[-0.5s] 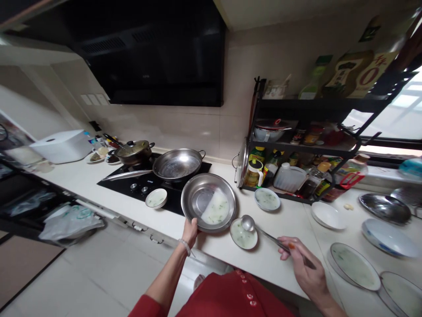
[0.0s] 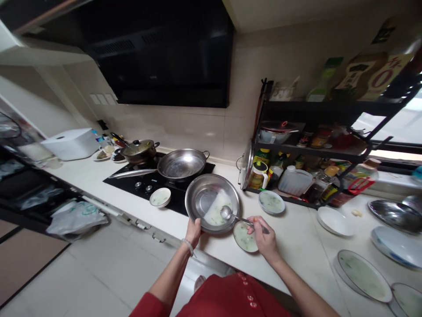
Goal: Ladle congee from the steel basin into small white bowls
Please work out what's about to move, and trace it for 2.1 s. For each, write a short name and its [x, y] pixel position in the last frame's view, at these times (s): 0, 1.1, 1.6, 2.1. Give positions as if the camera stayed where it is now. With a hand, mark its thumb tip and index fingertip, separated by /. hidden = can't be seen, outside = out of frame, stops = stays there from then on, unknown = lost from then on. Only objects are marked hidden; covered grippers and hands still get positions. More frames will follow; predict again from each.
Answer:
steel ladle: [243, 220] [245, 220] [245, 220] [269, 230]
right hand: [255, 219]/[249, 222] [261, 213]/[255, 217] [264, 214]/[258, 219] [292, 227]/[284, 230]

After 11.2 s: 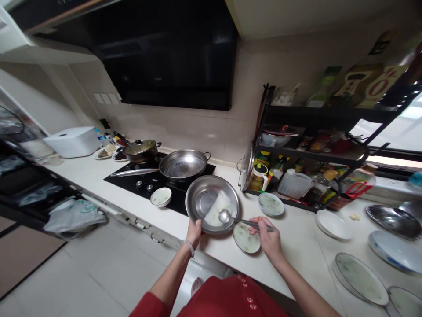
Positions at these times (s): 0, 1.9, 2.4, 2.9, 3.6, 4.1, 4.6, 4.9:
steel ladle: [243, 222] [244, 224] [255, 227] [278, 247] [277, 252] [277, 250] [276, 252] [285, 252]
left hand: [201, 219]/[202, 216] [201, 220]/[202, 216] [201, 220]/[201, 216] [201, 220]/[200, 216] [199, 216]/[198, 214] [198, 216]/[198, 215] [199, 219]/[205, 225] [226, 234]/[226, 237]
right hand: [260, 217]/[254, 221] [261, 218]/[256, 223] [274, 221]/[269, 226] [301, 249]/[291, 248] [297, 259]/[287, 258] [300, 256]/[289, 254] [298, 267]/[286, 263] [310, 261]/[297, 258]

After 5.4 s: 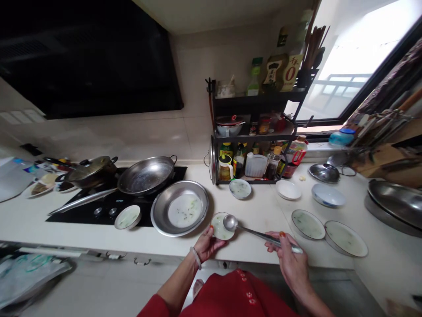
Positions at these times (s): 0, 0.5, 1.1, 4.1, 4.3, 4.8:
steel ladle: [258, 234] [249, 238] [268, 237] [329, 236] [285, 216] [208, 203]
small dark-rimmed white bowl: [223, 226] [224, 226] [230, 224] hidden [263, 191] [263, 191]
small plain white bowl: [288, 189] [288, 189] [288, 189] [262, 189] [237, 209] [215, 231]
left hand: [214, 225]/[216, 224] [215, 226]/[216, 224] [221, 224]/[222, 223] [257, 187]/[255, 188] [230, 206]/[229, 206] [206, 229]/[208, 229]
right hand: [281, 233]/[272, 235] [266, 258]/[256, 254] [294, 237]/[285, 239] [392, 255]/[377, 254] [318, 215]/[307, 218] [214, 197]/[213, 201]

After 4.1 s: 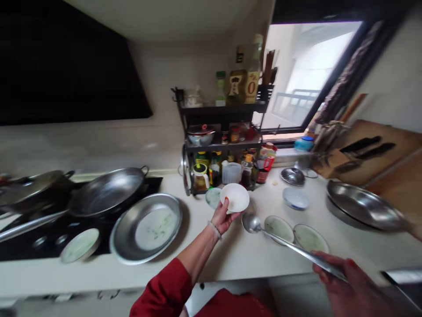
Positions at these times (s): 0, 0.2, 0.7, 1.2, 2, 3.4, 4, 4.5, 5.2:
steel ladle: [289, 246] [247, 230] [176, 220] [174, 225] [176, 220] [178, 217] [177, 255] [177, 217] [178, 218]
small plain white bowl: [235, 198] [203, 225] [169, 259] [168, 264] [156, 266] [149, 264] [145, 262] [145, 271] [144, 268]
left hand: [228, 198]/[228, 198] [200, 221]/[201, 220] [172, 251]/[177, 249] [170, 256]/[177, 252] [157, 259]/[166, 255] [151, 256]/[162, 252] [149, 256]/[158, 253] [147, 264]/[157, 258] [146, 264]/[157, 258]
right hand: [337, 261]/[327, 260] [274, 227]/[267, 230] [182, 213]/[182, 217] [181, 213]/[181, 219] [185, 206]/[186, 212] [190, 201]/[191, 206] [195, 259]/[186, 263] [184, 211]/[184, 214] [187, 205]/[187, 211]

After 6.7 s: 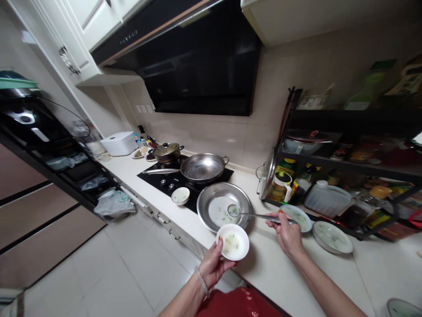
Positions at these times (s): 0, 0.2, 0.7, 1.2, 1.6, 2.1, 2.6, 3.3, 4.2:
steel ladle: [260, 216] [265, 222] [263, 257] [255, 221] [244, 220] [250, 220] [252, 221] [260, 227] [248, 219]
right hand: [277, 209]/[273, 215] [285, 215]/[280, 219] [284, 277]/[271, 274] [270, 217]/[264, 221] [254, 215]/[251, 219] [265, 212]/[261, 218] [267, 212]/[263, 218] [281, 220]/[273, 225] [255, 219]/[252, 221]

